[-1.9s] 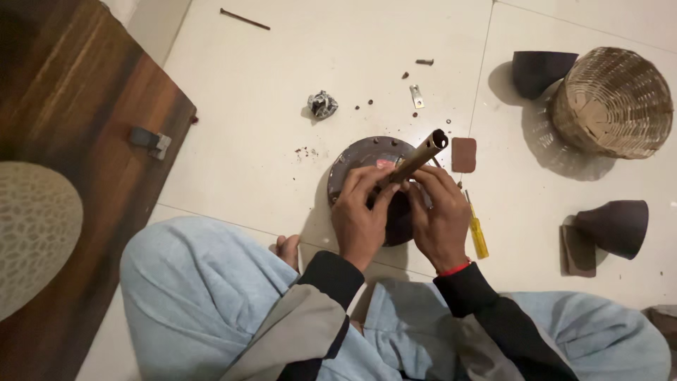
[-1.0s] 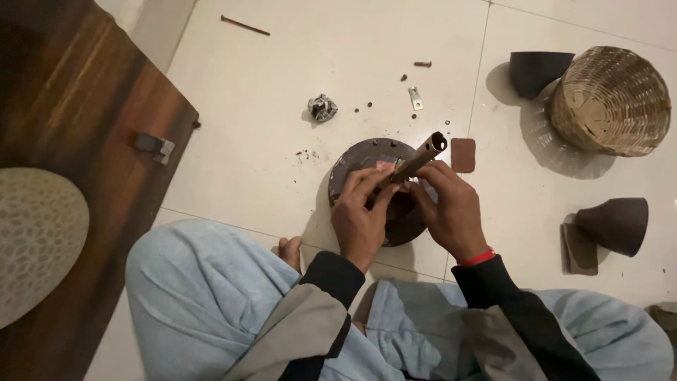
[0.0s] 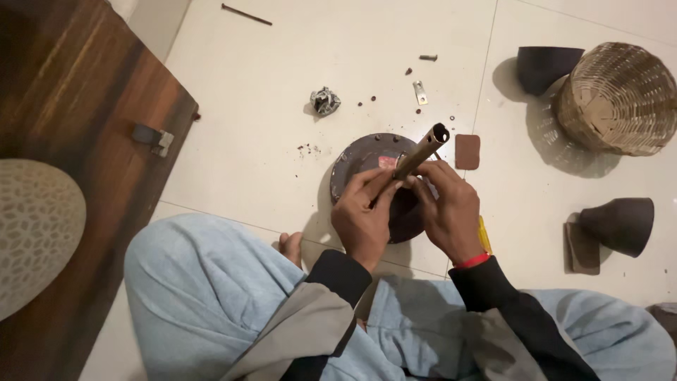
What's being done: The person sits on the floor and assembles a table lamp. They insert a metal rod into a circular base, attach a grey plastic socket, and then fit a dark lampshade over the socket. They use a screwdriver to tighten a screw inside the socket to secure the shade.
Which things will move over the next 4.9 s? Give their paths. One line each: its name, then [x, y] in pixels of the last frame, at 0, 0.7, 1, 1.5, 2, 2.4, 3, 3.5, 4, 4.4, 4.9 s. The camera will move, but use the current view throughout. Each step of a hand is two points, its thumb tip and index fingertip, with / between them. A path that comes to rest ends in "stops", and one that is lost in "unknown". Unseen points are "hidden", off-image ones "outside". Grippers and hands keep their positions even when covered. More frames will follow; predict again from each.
left hand: [395, 183]/[388, 169] [394, 181]/[388, 166] [392, 182]/[387, 168] [391, 182]/[384, 165] [386, 182]/[378, 166] [374, 180]/[367, 155] [412, 178]/[394, 154] [448, 187]/[434, 166] [471, 212]/[458, 186] [401, 204]/[393, 181] [376, 194]/[369, 173]
right hand: [412, 179]/[411, 169] [430, 172]/[420, 162] [408, 183]/[410, 173] [484, 169]/[482, 164] [457, 191]/[461, 178] [461, 180]/[461, 175] [448, 183]/[449, 179] [427, 176]/[428, 171] [404, 206]/[407, 198] [424, 193]/[423, 184] [477, 182]/[475, 175]

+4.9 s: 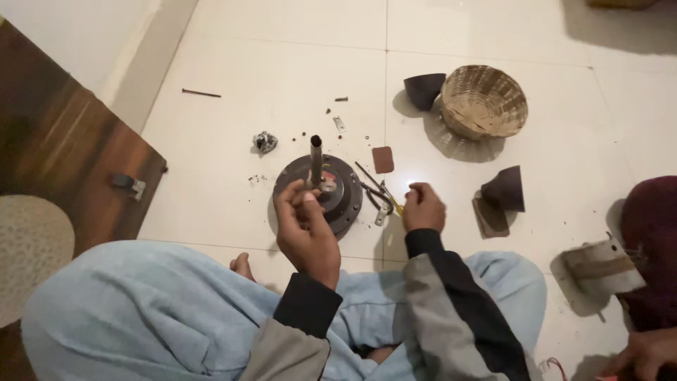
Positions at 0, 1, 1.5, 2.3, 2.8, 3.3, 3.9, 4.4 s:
small flat metal bracket: [381, 216] [389, 215] [394, 214] [360, 205] [346, 210] [343, 216] [389, 195] [392, 208]
left hand: [308, 195]/[302, 182] [318, 204]/[313, 190] [328, 203]/[317, 186] [342, 215]/[336, 200] [339, 209]/[338, 201] [333, 208]/[331, 200] [318, 208]/[315, 198] [329, 204]/[323, 193]
right hand: [406, 183]/[405, 179] [386, 219]/[393, 210] [393, 216]/[400, 211] [371, 206]/[372, 198] [354, 218]/[354, 214] [352, 224]/[347, 206] [393, 196]/[394, 189] [400, 197]/[401, 186]

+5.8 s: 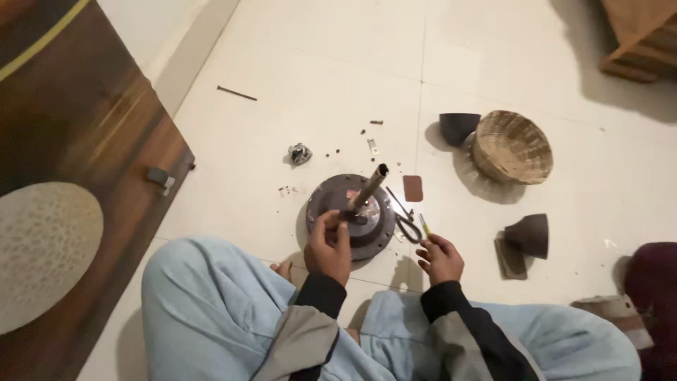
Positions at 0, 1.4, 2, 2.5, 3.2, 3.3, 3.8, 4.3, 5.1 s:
round dark motor base with upright metal rod: [350, 216] [346, 218] [347, 217] [346, 219] [346, 219] [344, 220] [340, 217] [335, 214] [332, 212]
black-handled pliers: [407, 226] [407, 226] [407, 226] [407, 226] [407, 226] [407, 226] [407, 226] [396, 210] [403, 221]
left hand: [345, 218]/[339, 205] [359, 209]/[355, 198] [362, 206]/[357, 200] [358, 210]/[350, 200] [359, 210]/[349, 192] [357, 212]/[345, 195] [358, 206]/[350, 193] [348, 203]/[338, 196] [370, 241]/[371, 235]
right hand: [425, 231]/[426, 223] [400, 250]/[395, 245] [393, 247]/[389, 244] [391, 249]/[386, 247] [390, 247]/[385, 245] [390, 249]/[385, 246] [393, 247]/[390, 243] [402, 213]/[404, 209] [376, 241]/[375, 235]

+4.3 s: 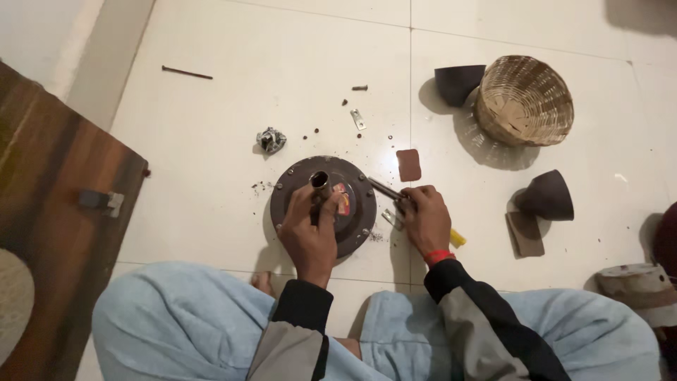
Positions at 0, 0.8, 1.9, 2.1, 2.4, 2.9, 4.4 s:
black-handled pliers: [391, 194] [407, 206] stops
left hand: [335, 195]/[323, 187] [367, 231]/[366, 223] [360, 226]/[354, 219] [362, 227]/[358, 221] [365, 227]/[361, 223] [364, 226]/[356, 217] [362, 222]/[355, 221]
right hand: [400, 192]/[402, 186] [374, 227]/[372, 219] [367, 226]/[361, 223] [368, 231]/[366, 222] [368, 231]/[362, 228] [366, 235]/[366, 228] [396, 226]/[399, 214]

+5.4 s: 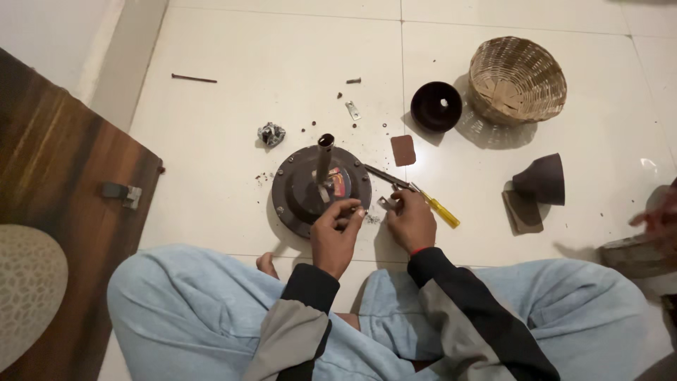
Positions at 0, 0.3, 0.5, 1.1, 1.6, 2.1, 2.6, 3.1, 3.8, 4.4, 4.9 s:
small flat metal bracket: [387, 203] [386, 201] [376, 204] [369, 212] [369, 204] [363, 206] [367, 202] [369, 200] [374, 198] stops
left hand: [362, 212]/[359, 204] [363, 215]/[362, 204] [365, 214]/[362, 207] [359, 207]/[353, 220] [362, 212]/[361, 208] [362, 206]/[356, 221] [359, 206]/[359, 216] [361, 208]/[361, 210] [365, 209]/[366, 215] [356, 205]/[359, 209] [357, 205]/[364, 213]
right hand: [390, 210]/[393, 198] [383, 204]/[384, 201] [378, 209]/[383, 205] [370, 209]/[364, 216] [375, 210]/[370, 208] [370, 220]/[367, 211] [371, 215]/[367, 208] [375, 214]/[372, 207] stops

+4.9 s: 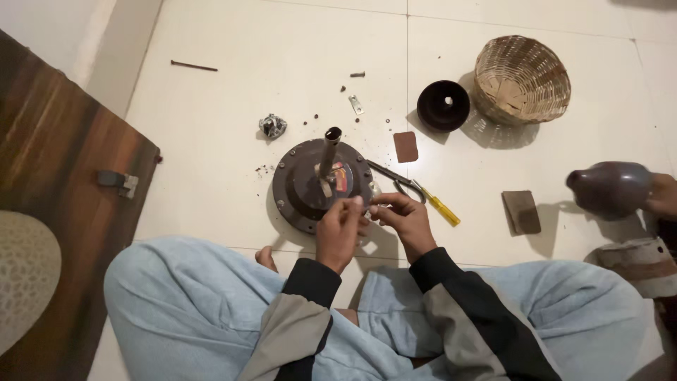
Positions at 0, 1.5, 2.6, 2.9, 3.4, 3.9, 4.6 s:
dark cup-shaped cover: [443, 106] [443, 106] [443, 106] [443, 106] [443, 106] [443, 106] [455, 128]
small flat metal bracket: [355, 105] [355, 105] [355, 105] [355, 105] [364, 109] [401, 186] [399, 201]
small flat metal bracket: [374, 194] [383, 205] [389, 205] stops
short metal bolt: [367, 208] [379, 215] [384, 215] [384, 215] [384, 215] hidden hidden
black-handled pliers: [403, 184] [403, 184] [403, 184] [403, 184] [403, 184] [397, 198] [401, 222]
left hand: [357, 201]/[363, 209] [379, 216]/[376, 222] [383, 238]/[387, 233] [393, 243]/[393, 236] [402, 254]/[396, 252] [401, 245]/[395, 247] [397, 239]/[393, 243]
right hand: [373, 208]/[371, 202] [386, 198]/[379, 193] [423, 195]/[413, 187] [399, 150]/[394, 141] [372, 129]/[359, 117] [408, 209]/[407, 204] [456, 122]/[453, 123]

